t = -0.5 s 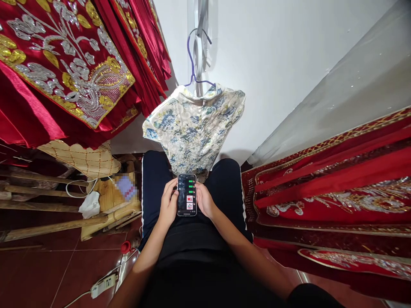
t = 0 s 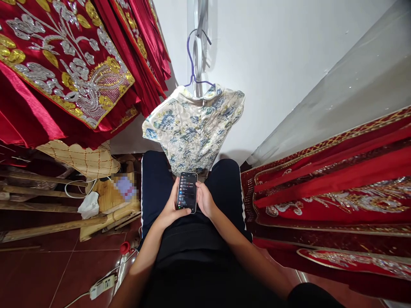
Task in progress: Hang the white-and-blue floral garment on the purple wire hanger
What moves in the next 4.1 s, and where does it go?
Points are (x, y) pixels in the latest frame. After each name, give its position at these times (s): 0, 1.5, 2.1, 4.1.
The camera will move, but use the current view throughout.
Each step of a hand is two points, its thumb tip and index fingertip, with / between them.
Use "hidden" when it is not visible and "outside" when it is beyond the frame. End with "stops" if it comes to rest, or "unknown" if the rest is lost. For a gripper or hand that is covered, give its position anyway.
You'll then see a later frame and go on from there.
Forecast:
black smartphone: (187, 192) (183, 194) (184, 194) (108, 194)
left hand: (191, 209)/(180, 178) (173, 188)/(172, 186) (175, 187)/(174, 187) (120, 195)/(103, 196)
right hand: (196, 183)/(189, 179) (191, 186)/(182, 186) (191, 186)/(183, 185) (207, 126)/(203, 130)

